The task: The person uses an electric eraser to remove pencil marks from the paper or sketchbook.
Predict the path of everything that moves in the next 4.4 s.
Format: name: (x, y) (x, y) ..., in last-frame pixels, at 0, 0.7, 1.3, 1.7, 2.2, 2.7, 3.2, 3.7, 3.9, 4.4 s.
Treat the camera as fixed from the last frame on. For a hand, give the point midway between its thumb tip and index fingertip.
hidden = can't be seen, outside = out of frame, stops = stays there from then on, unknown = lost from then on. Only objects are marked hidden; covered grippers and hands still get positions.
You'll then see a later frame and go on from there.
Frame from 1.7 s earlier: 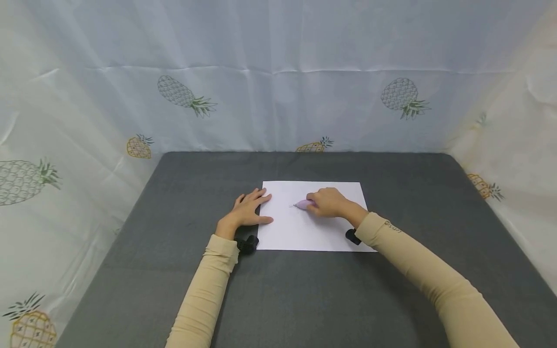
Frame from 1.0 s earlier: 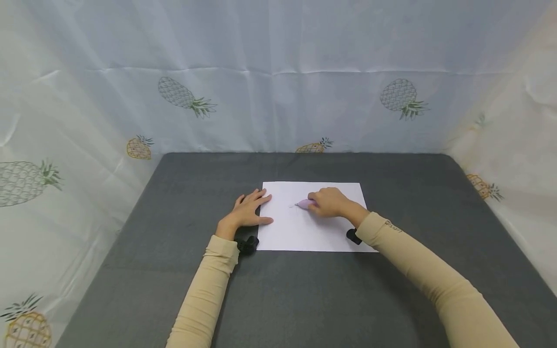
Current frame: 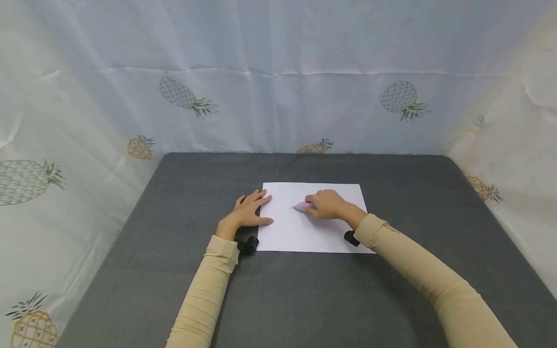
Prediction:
lavender electric eraser: (307, 208) (307, 206) (304, 208) (305, 206) (305, 207) (307, 207) (306, 206) (307, 208) (309, 205) (318, 201)

